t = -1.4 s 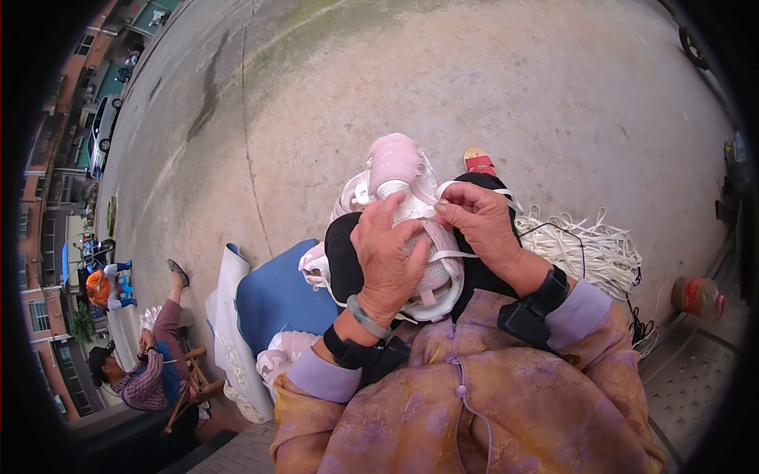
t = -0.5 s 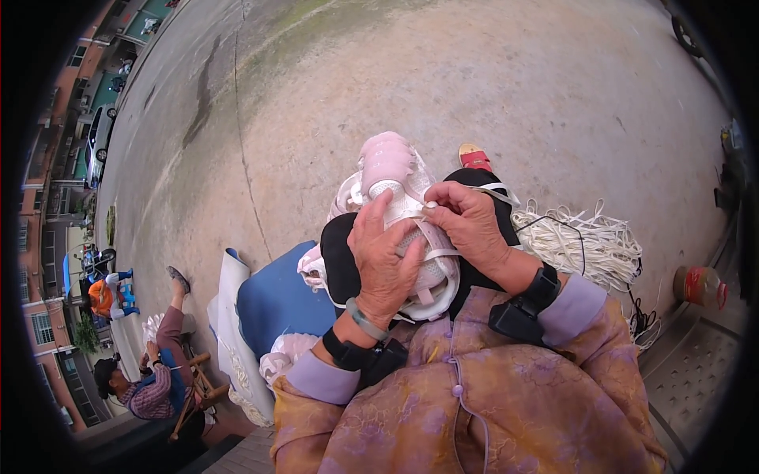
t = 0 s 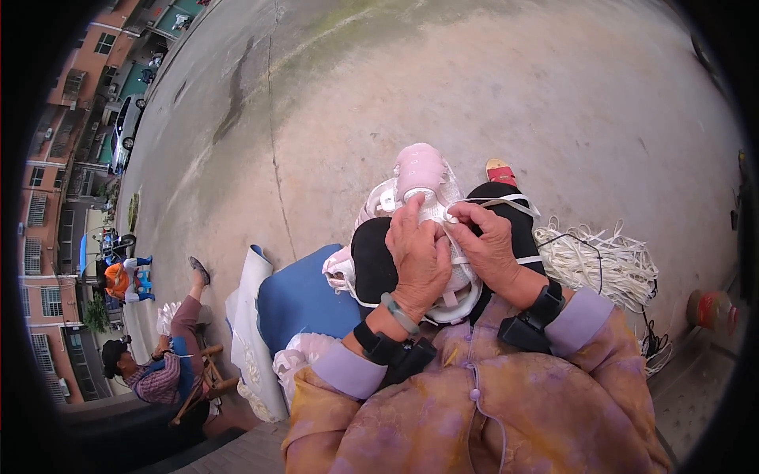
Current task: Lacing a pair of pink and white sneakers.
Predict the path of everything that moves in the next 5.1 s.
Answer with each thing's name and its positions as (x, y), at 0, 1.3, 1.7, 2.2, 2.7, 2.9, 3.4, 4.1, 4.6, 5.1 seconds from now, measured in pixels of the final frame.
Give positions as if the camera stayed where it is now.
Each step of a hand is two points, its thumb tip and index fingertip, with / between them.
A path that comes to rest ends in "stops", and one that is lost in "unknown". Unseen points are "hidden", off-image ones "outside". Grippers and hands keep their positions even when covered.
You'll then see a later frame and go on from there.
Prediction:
white flat shoelace: (451, 213) (469, 213) (465, 217) (462, 217) (455, 215) (455, 215) (453, 219) (460, 222) (450, 216) (472, 219)
right hand: (452, 223)/(452, 215) (467, 214)/(470, 217) (473, 203)/(471, 206) (465, 216)/(464, 215) (464, 206)/(462, 207) (462, 207)/(462, 206) (454, 221)/(456, 215) (457, 231)/(460, 223) (456, 225)/(458, 219) (488, 165)/(485, 152)

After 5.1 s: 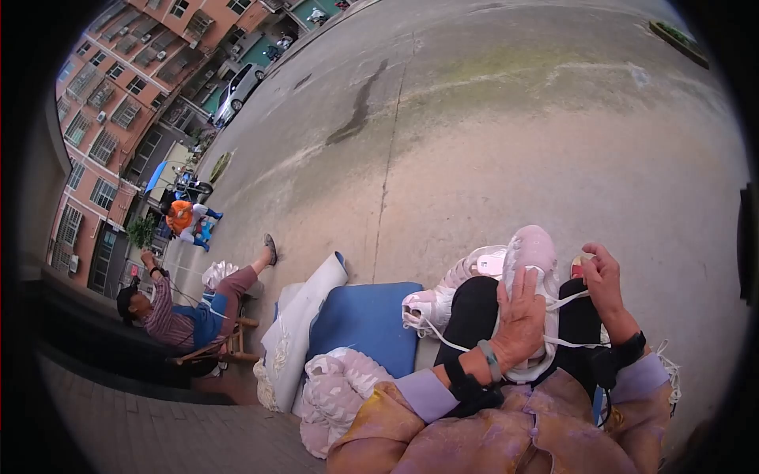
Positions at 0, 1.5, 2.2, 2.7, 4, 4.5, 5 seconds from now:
white flat shoelace: (557, 303) (583, 291) (585, 290) (567, 296) (529, 306) (516, 311) (531, 307)
left hand: (537, 315)/(535, 306) (551, 304)/(550, 294) (549, 301)/(550, 273) (559, 307)/(553, 293) (350, 336)/(348, 331) (449, 316)/(445, 309) (507, 314)/(499, 315)
right hand: (584, 263)/(584, 252) (563, 228)/(564, 217) (556, 217)/(557, 209) (575, 323)/(580, 313) (577, 324)/(574, 313) (547, 336)/(559, 316) (558, 309)/(556, 297)

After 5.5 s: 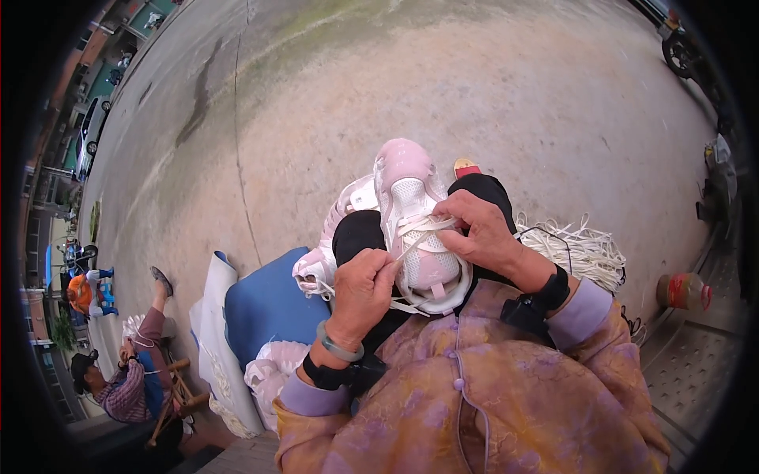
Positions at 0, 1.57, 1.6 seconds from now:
left hand: (390, 264)/(387, 262) (226, 328)/(227, 331) (217, 330)/(218, 334)
right hand: (446, 232)/(439, 213) (607, 200)/(606, 196) (618, 197)/(617, 192)

